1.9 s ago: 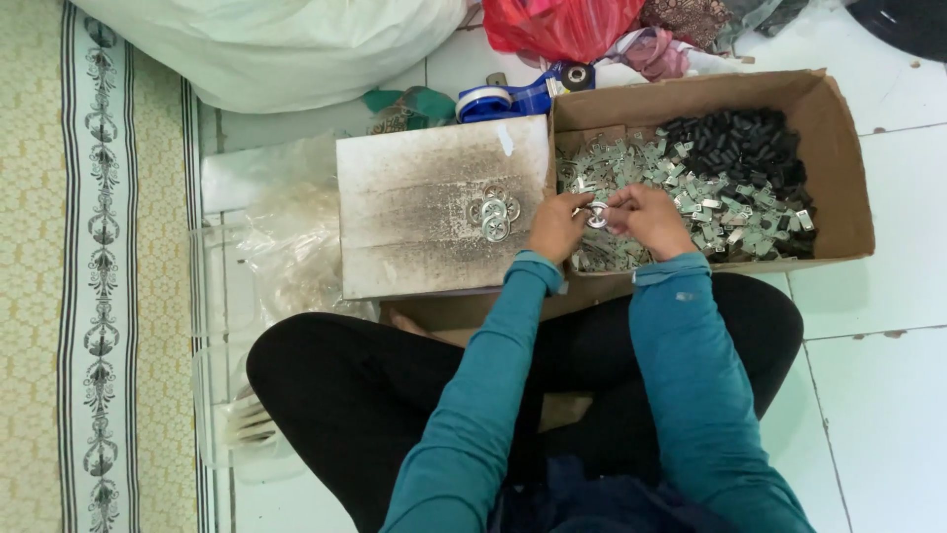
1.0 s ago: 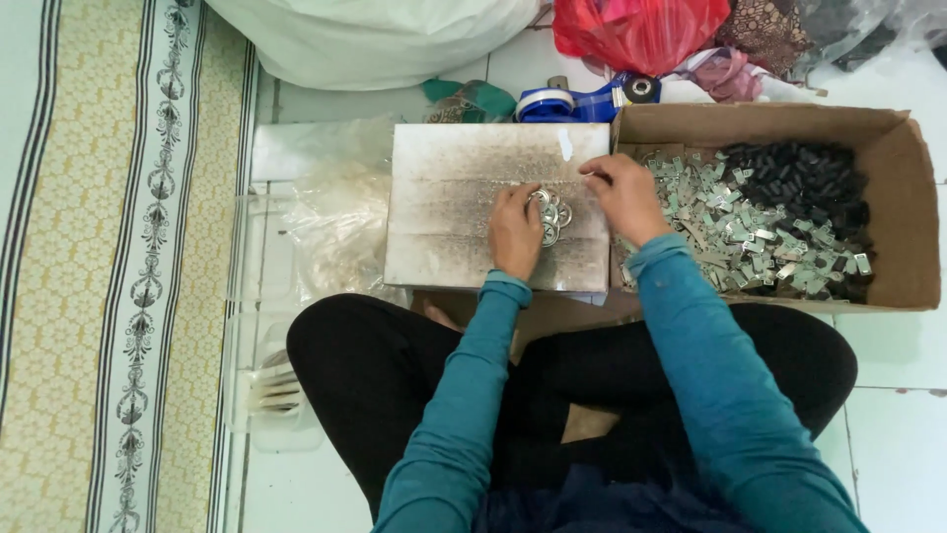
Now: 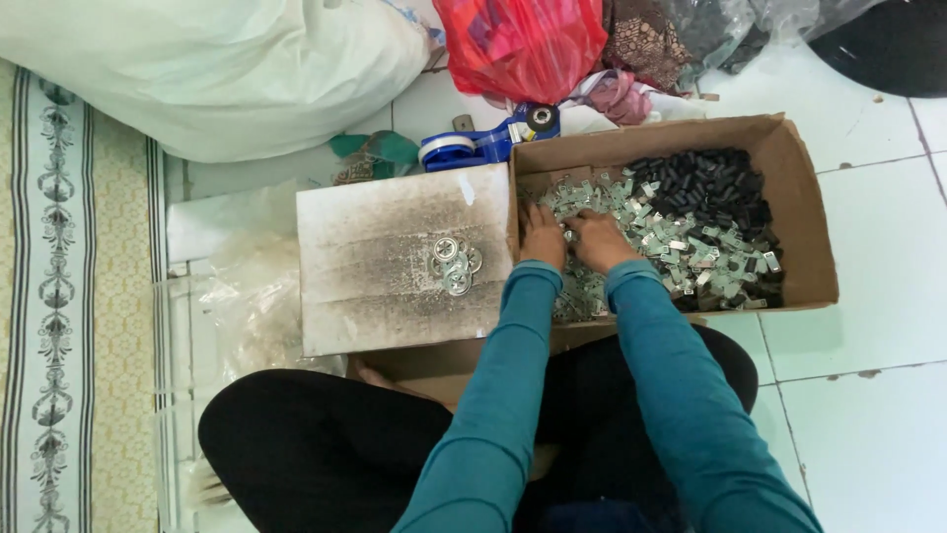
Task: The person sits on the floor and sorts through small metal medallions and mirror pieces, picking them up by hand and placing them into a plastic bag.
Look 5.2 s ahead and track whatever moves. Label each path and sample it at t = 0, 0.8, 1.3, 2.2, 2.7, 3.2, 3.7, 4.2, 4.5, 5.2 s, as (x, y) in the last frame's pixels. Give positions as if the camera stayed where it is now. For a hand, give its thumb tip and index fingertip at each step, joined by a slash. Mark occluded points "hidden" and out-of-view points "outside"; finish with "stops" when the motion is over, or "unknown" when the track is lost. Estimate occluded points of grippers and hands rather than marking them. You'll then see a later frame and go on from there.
round silver medallion: hidden hidden hidden (504, 251) (474, 264) stops
round silver medallion: hidden hidden hidden hidden hidden hidden (570, 254) (563, 244) (531, 245) (442, 243)
left hand: (549, 231)/(540, 202) (548, 243)/(551, 214) (574, 262)/(573, 219) (495, 260)/(497, 244) (467, 273)/(465, 253) (559, 264)/(558, 255) (552, 265)/(552, 242) (555, 247)/(553, 243) (520, 249)/(520, 250) (460, 252)/(440, 249)
right hand: (567, 242)/(563, 222) (578, 229)/(565, 219) (573, 246)/(573, 238) (511, 252)/(505, 243) (501, 243)/(489, 233) (576, 250)/(571, 244) (587, 253)/(572, 247) (570, 246)/(572, 234) (539, 246)/(538, 236) (501, 249)/(479, 236)

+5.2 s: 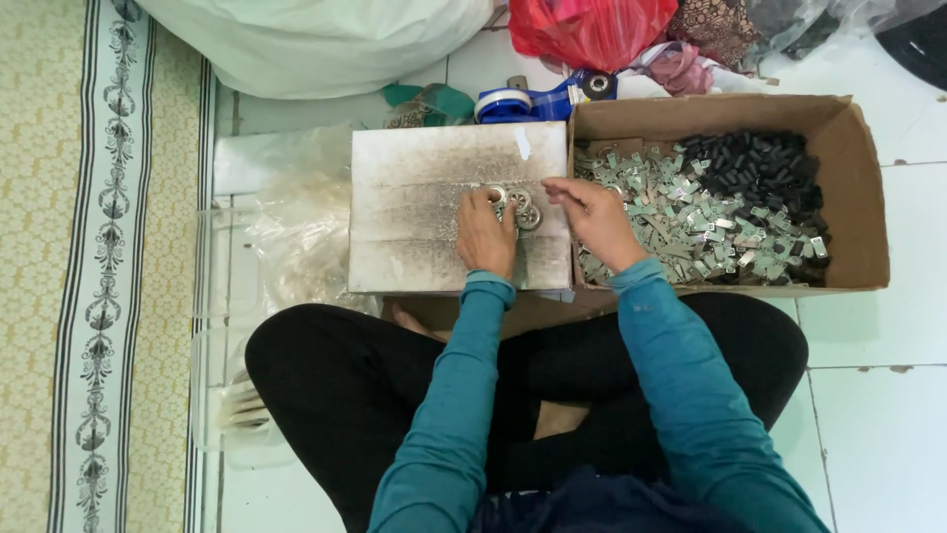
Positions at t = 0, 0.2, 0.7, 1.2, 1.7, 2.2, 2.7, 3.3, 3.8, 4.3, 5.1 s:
small clear plastic bag: hidden hidden hidden hidden hidden hidden hidden hidden (302, 233) (279, 231) (290, 223)
round silver medallion: hidden hidden hidden hidden (530, 219) (486, 226) (474, 227) stops
left hand: (515, 205)/(496, 200) (555, 208)/(544, 203) (597, 237)/(596, 238) (595, 232)/(597, 231) (535, 223)/(534, 203) (481, 224)/(479, 203) (381, 217)/(383, 201) (276, 270)/(265, 263) (266, 255)/(270, 252) (281, 248)/(280, 243) (286, 255)/(281, 249)
right hand: (561, 201)/(542, 186) (607, 186)/(602, 175) (618, 233)/(608, 222) (621, 233)/(612, 211) (538, 223)/(540, 209) (487, 216)/(482, 206) (389, 223)/(380, 214) (336, 278)/(329, 268) (332, 274)/(323, 266) (297, 223)/(296, 172) (336, 196)/(335, 189)

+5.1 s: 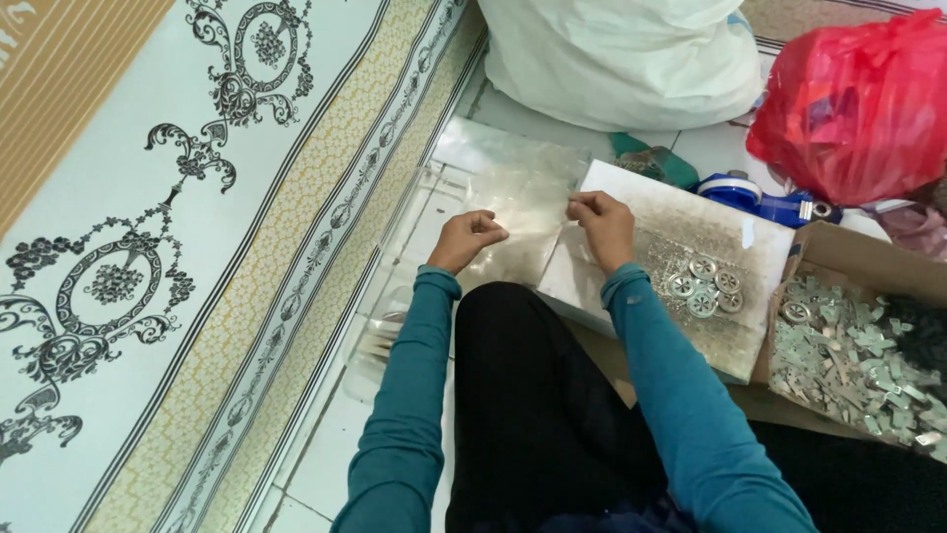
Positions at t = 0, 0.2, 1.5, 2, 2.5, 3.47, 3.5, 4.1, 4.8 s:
small clear plastic bag: (521, 212) (542, 206) (655, 210) (660, 239) (708, 255) (732, 255) (733, 257) (714, 269) (753, 240)
round silver medallion: (703, 268) (703, 268) hidden hidden hidden (701, 269) (702, 268) (754, 235) hidden
left hand: (508, 237)/(500, 229) (495, 220)/(484, 209) (492, 232)/(489, 238) (651, 199)/(617, 171) (701, 228)/(716, 184) (701, 238)/(738, 213) (703, 239)/(741, 215) (711, 231)/(741, 211) (725, 220)/(767, 192)
right hand: (571, 206)/(571, 200) (604, 202)/(602, 196) (725, 176)/(732, 176) (693, 222)/(704, 219) (725, 235)/(733, 227) (700, 267)/(711, 261) (703, 265)/(713, 261) (764, 236)/(773, 224) (727, 290)/(742, 274)

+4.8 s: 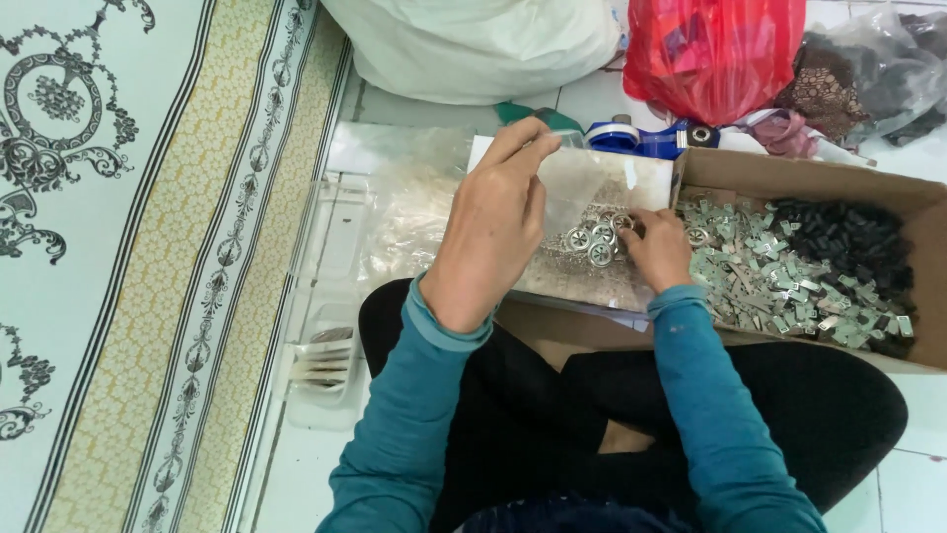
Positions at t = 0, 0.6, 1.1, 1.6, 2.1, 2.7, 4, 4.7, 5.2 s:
small clear plastic bag: (562, 190) (582, 234) (548, 203) (579, 223) (560, 215) (595, 237) (592, 232) (560, 213) (599, 228)
round silver medallion: hidden (628, 243) (628, 243) (628, 243) (628, 243) (628, 243) (628, 243) (635, 246) (671, 208)
round silver medallion: (623, 225) (639, 177) hidden hidden hidden hidden hidden hidden hidden
round silver medallion: (579, 238) (584, 234) (588, 230) (620, 210) hidden hidden hidden hidden hidden
round silver medallion: hidden hidden hidden hidden (603, 237) (633, 246) (643, 204) hidden hidden
left hand: (532, 176)/(561, 140) (576, 198)/(597, 180) (521, 181)/(546, 140) (566, 201)/(586, 175) (537, 190)/(555, 157) (587, 215)/(606, 184) (584, 214)/(598, 185) (531, 204)/(547, 156) (604, 218)/(614, 183)
right hand: (623, 233)/(634, 214) (649, 179)/(663, 160) (580, 231)/(580, 212) (611, 216)/(619, 205) (626, 203)/(630, 188) (628, 248)/(635, 237) (648, 206)/(657, 196) (631, 257)/(641, 233) (677, 210)/(688, 200)

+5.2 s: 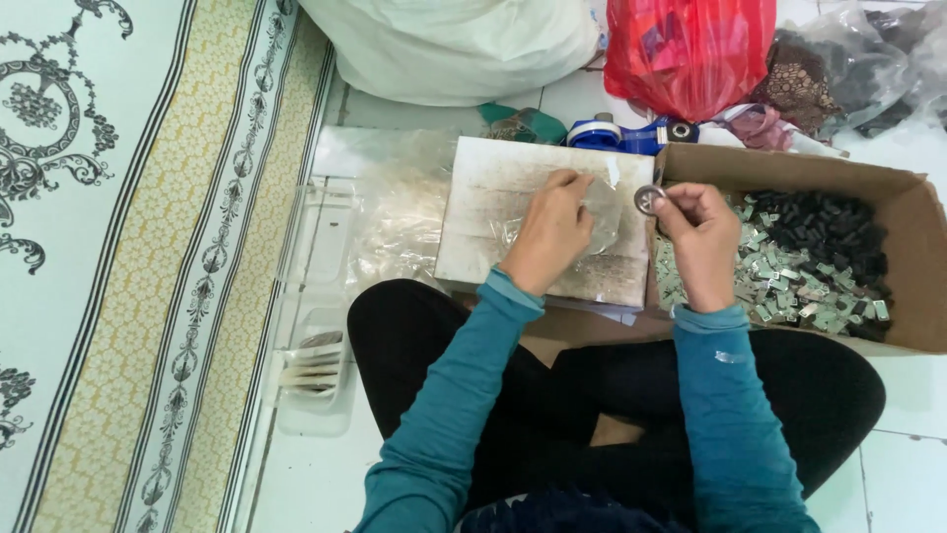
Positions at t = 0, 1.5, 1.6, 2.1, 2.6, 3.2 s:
small clear plastic bag: (580, 222) (567, 222) (557, 218) (546, 203) (577, 217) (544, 206)
round silver medallion: (590, 249) (590, 249) (590, 249) (597, 244) (662, 172) hidden
round silver medallion: hidden (592, 178) (556, 209) hidden hidden hidden
left hand: (584, 211)/(593, 177) (561, 190)/(567, 157) (545, 185)/(550, 151) (524, 192)/(532, 139) (589, 191)/(594, 155) (524, 189)/(528, 148)
right hand: (655, 202)/(665, 191) (607, 170)/(614, 154) (609, 167)/(614, 150) (591, 255)/(603, 232) (674, 172)/(686, 158) (602, 238)/(608, 215)

